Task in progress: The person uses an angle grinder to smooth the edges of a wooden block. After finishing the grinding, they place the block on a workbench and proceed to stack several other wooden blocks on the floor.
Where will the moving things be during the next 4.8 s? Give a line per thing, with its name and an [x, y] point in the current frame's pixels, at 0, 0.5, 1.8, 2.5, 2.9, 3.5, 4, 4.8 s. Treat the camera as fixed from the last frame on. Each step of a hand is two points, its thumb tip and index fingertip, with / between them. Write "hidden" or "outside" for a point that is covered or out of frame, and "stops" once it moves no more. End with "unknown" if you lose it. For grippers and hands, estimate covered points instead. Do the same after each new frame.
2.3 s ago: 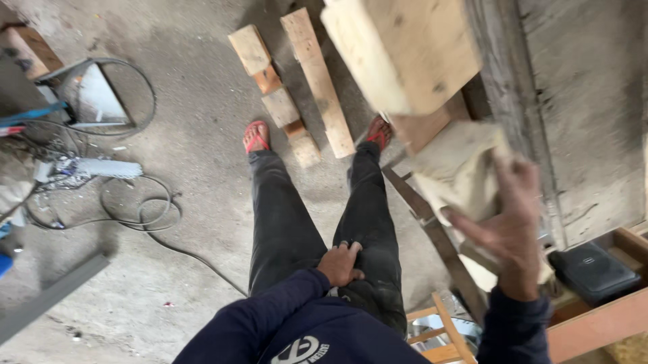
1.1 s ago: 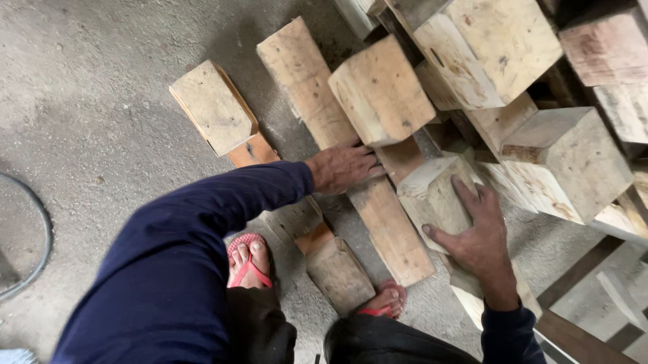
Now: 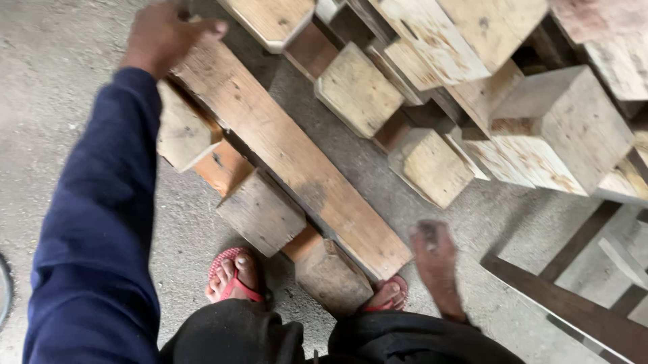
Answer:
pallet runner with long stained plank: [289, 157] [297, 161] [414, 114] [414, 114] [414, 114] [414, 114] [414, 114] hidden
orange plank with three blocks: [261, 212] [261, 212] [261, 212] [279, 230] [384, 153] [392, 69] [389, 85] [389, 85]
left hand: [221, 33]/[190, 26] [194, 17]/[194, 33] [137, 75]/[112, 54] [147, 95]/[142, 103] outside outside outside [494, 201]/[554, 131]
right hand: [413, 226]/[420, 216] [397, 254]/[403, 240] [400, 256]/[399, 241] [358, 299]/[368, 270] [513, 262]/[517, 234] [519, 230]/[540, 220] [522, 227]/[556, 205] [497, 170]/[574, 120]

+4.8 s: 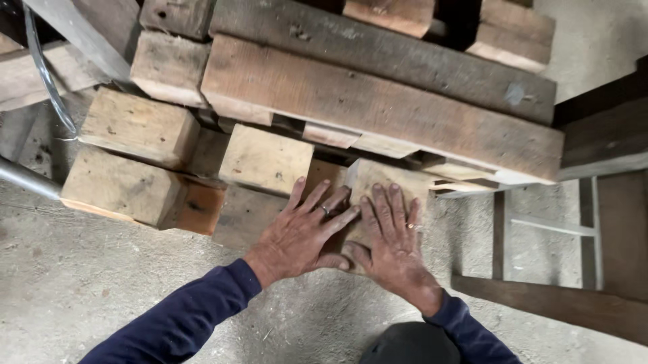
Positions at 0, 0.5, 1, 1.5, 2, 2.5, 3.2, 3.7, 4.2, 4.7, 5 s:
left hand: [347, 271]/[357, 208] [360, 267]/[330, 210] outside unknown
right hand: [345, 246]/[365, 195] [355, 247]/[365, 199] outside unknown

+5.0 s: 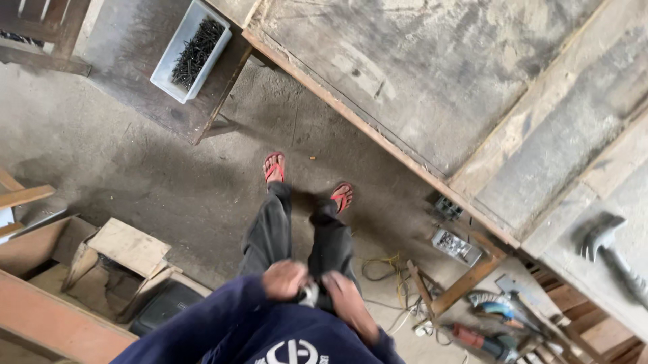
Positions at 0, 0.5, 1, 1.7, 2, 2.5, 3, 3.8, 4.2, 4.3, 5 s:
pallet runner with stamped tan blocks: hidden hidden [351, 51] [351, 51] [363, 24] [348, 50] [341, 49] [316, 113] [304, 119] [300, 120] [282, 125]
weathered gray wooden block: hidden hidden hidden hidden hidden hidden hidden [341, 66] [338, 65] [339, 66] [392, 70]
left hand: [299, 287]/[296, 284] [333, 141]/[336, 134] [327, 70]/[316, 58] [342, 78]/[340, 64] [341, 69]/[340, 56] [344, 77]/[351, 66] [351, 91]/[349, 61] [309, 134]/[316, 124] [289, 134]/[295, 130] [287, 135]/[293, 131] [267, 138]/[266, 136]
right hand: [322, 287]/[320, 286] [332, 137]/[332, 134] [331, 97]/[332, 88] [354, 35]/[365, 20] [357, 29]/[372, 11] [347, 57]/[356, 52] [364, 55]/[365, 47] [299, 147]/[303, 137] [334, 85]/[347, 56] [335, 86]/[352, 57] [341, 102]/[346, 93]

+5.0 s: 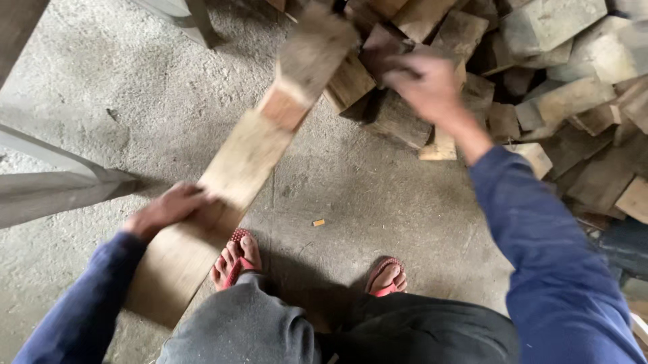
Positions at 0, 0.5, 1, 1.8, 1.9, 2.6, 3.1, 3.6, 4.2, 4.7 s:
pallet runner with stamped tan blocks: [243, 162] [196, 218] [182, 191] stops
left hand: [206, 197]/[204, 193] [149, 241]/[150, 234] [352, 85]/[350, 33] [373, 73]/[361, 29] [373, 73]/[360, 23] [344, 12]/[346, 7] outside outside/[386, 10] outside/[412, 5] [341, 21]/[397, 40]
right hand: [394, 79]/[396, 61] [352, 54]/[359, 31] outside outside outside [380, 32]/outside outside outside outside outside

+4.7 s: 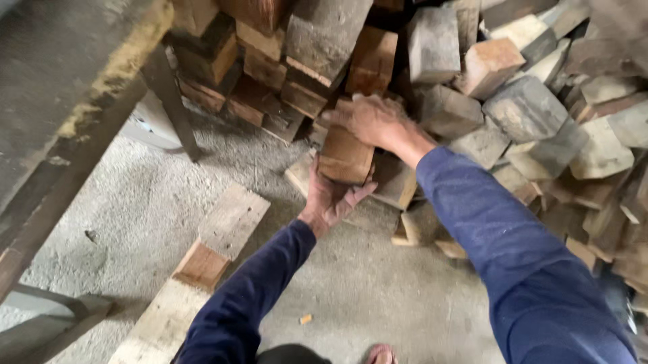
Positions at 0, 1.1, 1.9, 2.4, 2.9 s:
pallet runner with reddish-brown blocks: [369, 71] [442, 70] [316, 155] stops
pale gray wooden block: [435, 42] hidden [405, 75] [405, 97] [534, 127]
left hand: [315, 146]/[360, 153] [452, 91]/[457, 41] [340, 233]/[318, 173] [330, 199]/[323, 157] [335, 193]/[316, 154]
right hand: [326, 110]/[342, 102] [393, 66]/[413, 52] [395, 69]/[433, 37] [403, 104]/[448, 75] [512, 138]/[538, 112]

